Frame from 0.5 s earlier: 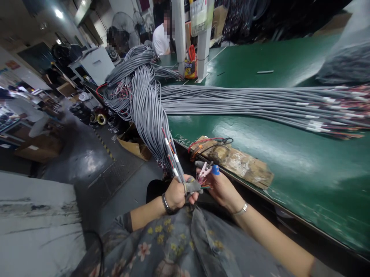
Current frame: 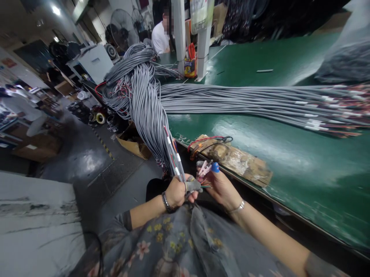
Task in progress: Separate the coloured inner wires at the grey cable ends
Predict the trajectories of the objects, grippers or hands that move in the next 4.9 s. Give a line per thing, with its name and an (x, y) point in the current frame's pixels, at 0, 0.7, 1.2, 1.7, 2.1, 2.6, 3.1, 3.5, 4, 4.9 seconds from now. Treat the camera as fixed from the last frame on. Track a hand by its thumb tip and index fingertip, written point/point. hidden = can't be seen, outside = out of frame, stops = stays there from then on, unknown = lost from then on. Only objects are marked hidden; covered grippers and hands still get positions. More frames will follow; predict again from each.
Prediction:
right hand: (214, 163)/(199, 166) (211, 165)/(202, 171) (211, 165)/(202, 169) (211, 165)/(202, 169) (211, 166)/(203, 171) stops

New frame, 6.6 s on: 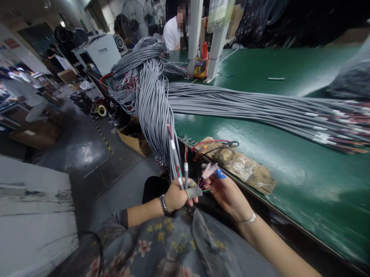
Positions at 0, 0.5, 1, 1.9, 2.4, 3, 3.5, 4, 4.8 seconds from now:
left hand: (207, 189)/(198, 195) (204, 183)/(198, 190) (205, 181)/(198, 189) (205, 186)/(196, 193) (204, 187)/(197, 195) (203, 182)/(196, 187) (205, 182)/(198, 188) (200, 180)/(194, 185) (201, 181)/(194, 187)
right hand: (216, 169)/(207, 171) (217, 168)/(204, 170) (217, 166)/(204, 168) (202, 184)/(200, 185) (201, 184)/(202, 188) (219, 167)/(204, 172) (217, 165)/(205, 172) (217, 167)/(205, 171) (217, 173)/(203, 176)

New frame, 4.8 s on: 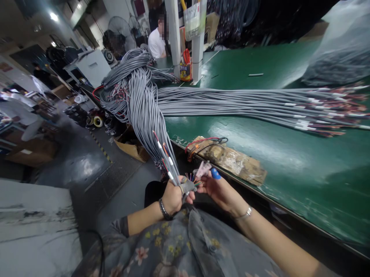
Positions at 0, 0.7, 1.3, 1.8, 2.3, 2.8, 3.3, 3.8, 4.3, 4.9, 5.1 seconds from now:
left hand: (196, 181)/(191, 188) (196, 182)/(192, 191) (197, 178)/(193, 185) (197, 178)/(193, 186) (200, 187)/(193, 195) (199, 186)/(195, 193) (195, 180)/(190, 188) (191, 179)/(187, 187) (197, 179)/(191, 183) stops
right hand: (210, 171)/(197, 176) (197, 182)/(198, 187) (208, 164)/(202, 171) (210, 165)/(200, 168) (196, 182)/(199, 186) (199, 185)/(198, 186) (195, 182)/(198, 188) (203, 181)/(199, 183) (211, 165)/(198, 172) (210, 164)/(199, 169) (207, 166)/(199, 172)

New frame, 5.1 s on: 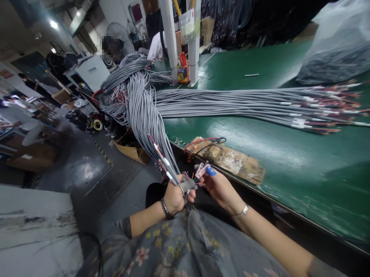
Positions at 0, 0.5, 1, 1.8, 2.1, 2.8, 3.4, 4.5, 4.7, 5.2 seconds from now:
left hand: (196, 179)/(192, 186) (197, 178)/(192, 186) (193, 176)/(189, 184) (196, 178)/(193, 185) (194, 180)/(190, 186) (195, 179)/(191, 182) (192, 181)/(189, 184) (190, 178)/(187, 182) (187, 179)/(185, 183) (183, 175)/(181, 182)
right hand: (206, 166)/(199, 172) (207, 167)/(198, 171) (204, 166)/(198, 171) (208, 162)/(198, 168) (212, 163)/(198, 170) (210, 166)/(197, 171) (212, 163)/(199, 168) (209, 166)/(199, 168) (214, 167)/(200, 169) (202, 180)/(199, 179)

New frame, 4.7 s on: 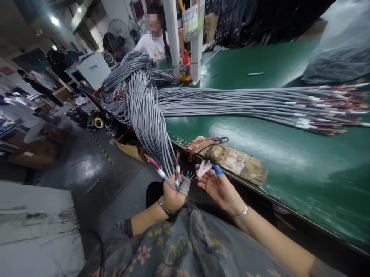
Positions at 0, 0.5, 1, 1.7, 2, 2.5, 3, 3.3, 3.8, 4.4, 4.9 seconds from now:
handful of grey cables: (173, 181) (167, 175) (174, 178) (199, 225) (147, 209) (172, 191) (174, 181) (174, 179) (181, 183) (173, 180) (173, 174)
left hand: (189, 178)/(186, 182) (184, 174)/(182, 182) (192, 180)/(197, 188) (211, 228)/(211, 222) (152, 198)/(164, 193) (187, 187)/(192, 184) (194, 186)/(195, 192) (195, 184)/(193, 191) (201, 197)/(194, 202) (193, 183)/(188, 193) (193, 184)/(186, 189)
right hand: (216, 166)/(201, 169) (204, 179)/(200, 178) (207, 189)/(204, 185) (227, 228)/(223, 223) (253, 214)/(242, 205) (188, 209)/(186, 212) (187, 201)/(192, 211) (198, 188)/(198, 195) (192, 189)/(195, 192) (193, 188)/(196, 191) (218, 171)/(205, 178)

